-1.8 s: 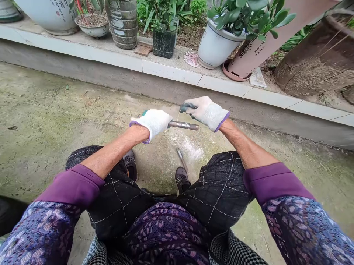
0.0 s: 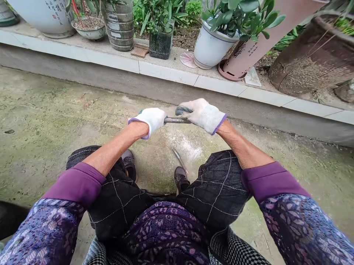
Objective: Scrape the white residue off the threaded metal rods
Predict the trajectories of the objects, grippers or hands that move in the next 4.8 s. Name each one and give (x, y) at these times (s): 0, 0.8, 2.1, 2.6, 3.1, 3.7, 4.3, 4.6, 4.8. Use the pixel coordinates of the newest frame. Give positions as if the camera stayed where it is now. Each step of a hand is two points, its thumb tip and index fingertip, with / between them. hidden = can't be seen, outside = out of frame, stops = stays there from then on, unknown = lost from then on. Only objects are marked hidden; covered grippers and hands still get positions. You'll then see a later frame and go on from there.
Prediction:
threaded metal rod: (174, 120) (179, 100) (177, 118) (183, 109) (178, 97) (174, 112) (167, 96) (169, 94) (179, 101)
left hand: (163, 123)/(160, 122) (177, 111)/(179, 109) (172, 127)/(175, 119) (179, 123)/(183, 110) (178, 114)/(179, 107) (171, 120)/(172, 115) (176, 95)/(173, 90) (175, 90)/(171, 89) (172, 87)/(170, 88)
right hand: (181, 114)/(178, 117) (180, 116)/(177, 119) (185, 115)/(182, 118) (181, 114)/(184, 114) (186, 119)/(179, 118) (182, 120)/(182, 116) (174, 118)/(175, 112) (171, 115)/(173, 111) (184, 108)/(178, 116)

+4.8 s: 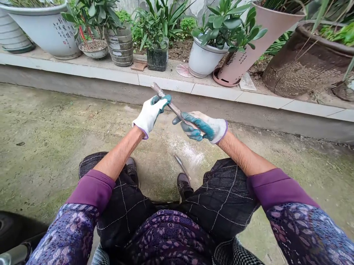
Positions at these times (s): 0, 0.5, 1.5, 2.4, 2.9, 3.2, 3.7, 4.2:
threaded metal rod: (175, 110) (186, 103) (189, 127) (185, 134) (188, 118) (190, 105) (184, 119) (189, 122)
left hand: (168, 98)/(167, 98) (184, 107)/(185, 108) (179, 133)/(181, 136) (175, 132)/(180, 133) (180, 128)/(184, 129) (180, 131)/(185, 131) (170, 133)/(174, 133) (178, 132)/(181, 133)
right hand: (179, 117)/(175, 124) (193, 112)/(191, 105) (194, 131)/(197, 132) (193, 138)/(190, 140) (192, 121)/(194, 122) (194, 111)/(196, 113) (191, 125)/(188, 128) (193, 126)/(195, 127)

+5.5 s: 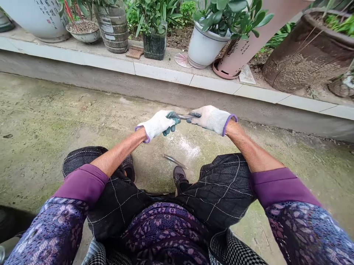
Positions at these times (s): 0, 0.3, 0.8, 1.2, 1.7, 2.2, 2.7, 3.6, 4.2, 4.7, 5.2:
threaded metal rod: (186, 116) (186, 110) (172, 123) (183, 109) (181, 109) (179, 130) (180, 118) (175, 124) (174, 119) (183, 115) (177, 111)
left hand: (176, 124)/(179, 126) (175, 120)/(179, 120) (162, 104)/(168, 101) (172, 124)/(179, 121) (167, 135)/(172, 134) (169, 125)/(173, 125) (169, 117)/(175, 115) (175, 130)/(178, 131) (171, 119)/(175, 120) (171, 125)/(173, 125) (170, 127)/(177, 125)
right hand: (191, 119)/(191, 119) (190, 115)/(191, 116) (179, 129)/(180, 125) (187, 115)/(187, 116) (187, 115)/(184, 116) (185, 133)/(188, 133) (181, 122)/(182, 121) (183, 130)/(182, 132) (183, 127)/(178, 131) (186, 121)/(189, 122) (181, 119)/(180, 120)

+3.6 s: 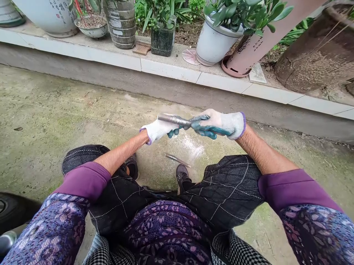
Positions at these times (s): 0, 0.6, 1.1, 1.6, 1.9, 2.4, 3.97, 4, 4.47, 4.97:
threaded metal rod: (182, 121) (182, 117) (189, 113) (184, 109) (182, 116) (188, 127) (187, 124) (188, 122) (185, 117) (194, 131)
left hand: (181, 128)/(184, 129) (177, 117)/(181, 118) (177, 123)/(179, 123) (176, 125)/(183, 123) (176, 123)/(178, 123) (173, 129)/(177, 129) (175, 124)/(176, 126) (175, 123)/(176, 124) (172, 123)/(176, 123) (176, 128)/(178, 128)
right hand: (190, 128)/(188, 131) (191, 125)/(184, 128) (192, 119)/(195, 121) (187, 117)/(187, 118) (187, 124)/(185, 124) (191, 135)/(194, 135) (190, 130)/(193, 130) (190, 130)/(193, 130) (192, 125)/(191, 125) (204, 138)/(204, 138)

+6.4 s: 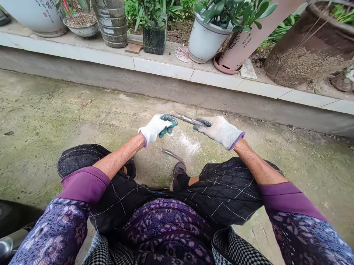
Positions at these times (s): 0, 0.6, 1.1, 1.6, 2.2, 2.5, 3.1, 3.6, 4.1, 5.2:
threaded metal rod: (191, 121) (185, 127) (191, 124) (184, 128) (190, 125) (185, 125) (190, 128) (184, 135) hidden (166, 111)
left hand: (175, 124)/(175, 125) (170, 128)/(175, 128) (170, 127)/(172, 126) (169, 130)/(173, 130) (172, 128)/(175, 128) (170, 128)/(174, 128) (173, 130)/(174, 131) (170, 135)/(173, 135) (172, 131)/(174, 132) (170, 106)/(169, 104)
right hand: (196, 128)/(195, 127) (192, 136)/(188, 135) (195, 132)/(197, 134) (192, 136)/(189, 137) (194, 132)/(196, 134) (191, 134)/(190, 134) (195, 136)/(198, 136) (193, 142)/(192, 142) unknown

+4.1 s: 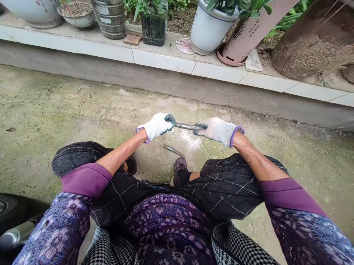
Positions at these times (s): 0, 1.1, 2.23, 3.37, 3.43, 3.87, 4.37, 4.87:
threaded metal rod: hidden (166, 106) (162, 104) (161, 103) (160, 100) (161, 108) (161, 106) (159, 109)
left hand: (172, 127)/(174, 128) (170, 100)/(169, 99) (159, 115)/(155, 115) (161, 113)/(159, 111) (161, 110)/(158, 109) (154, 116)/(151, 115) (162, 115)/(158, 115) (152, 112)/(149, 115)

